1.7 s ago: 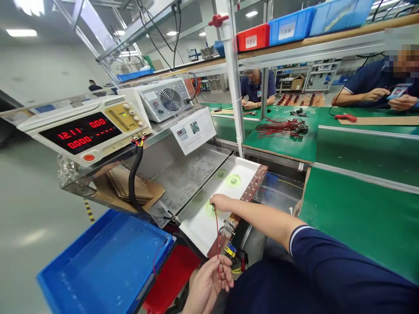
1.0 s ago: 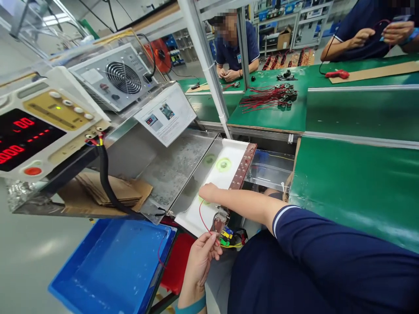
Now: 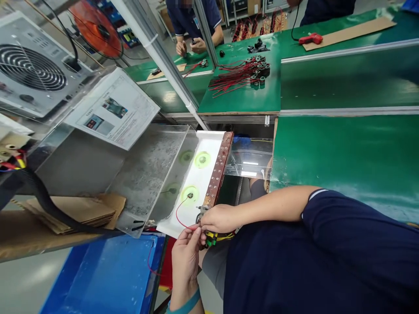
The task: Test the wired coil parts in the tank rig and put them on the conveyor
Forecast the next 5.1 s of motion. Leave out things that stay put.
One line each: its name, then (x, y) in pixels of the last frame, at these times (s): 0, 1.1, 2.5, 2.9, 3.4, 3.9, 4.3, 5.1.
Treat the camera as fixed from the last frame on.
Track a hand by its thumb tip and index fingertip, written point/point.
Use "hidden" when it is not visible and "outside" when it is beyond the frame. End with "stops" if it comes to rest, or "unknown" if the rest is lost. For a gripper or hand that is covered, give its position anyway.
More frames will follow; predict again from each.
left hand: (202, 228)/(199, 229) (206, 232)/(204, 237) (206, 230)/(205, 233) (206, 230)/(205, 235) (203, 231)/(205, 238) stops
right hand: (202, 229)/(206, 229) (240, 145)/(240, 148) (237, 151)/(237, 153) stops

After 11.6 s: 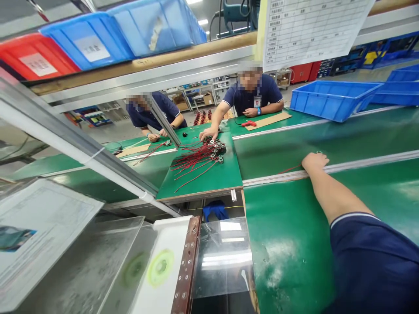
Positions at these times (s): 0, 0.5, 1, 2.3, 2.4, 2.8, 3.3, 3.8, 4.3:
coil part with red wire: (313, 159) (304, 152) (294, 144) outside outside outside outside outside outside

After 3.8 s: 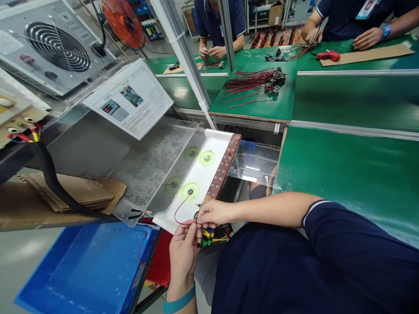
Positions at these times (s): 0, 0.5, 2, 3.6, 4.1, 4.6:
right hand: (199, 223)/(201, 226) (198, 222)/(202, 221) (201, 226)/(202, 227) (217, 181)/(214, 178) (216, 182)/(214, 178) (220, 180)/(218, 182)

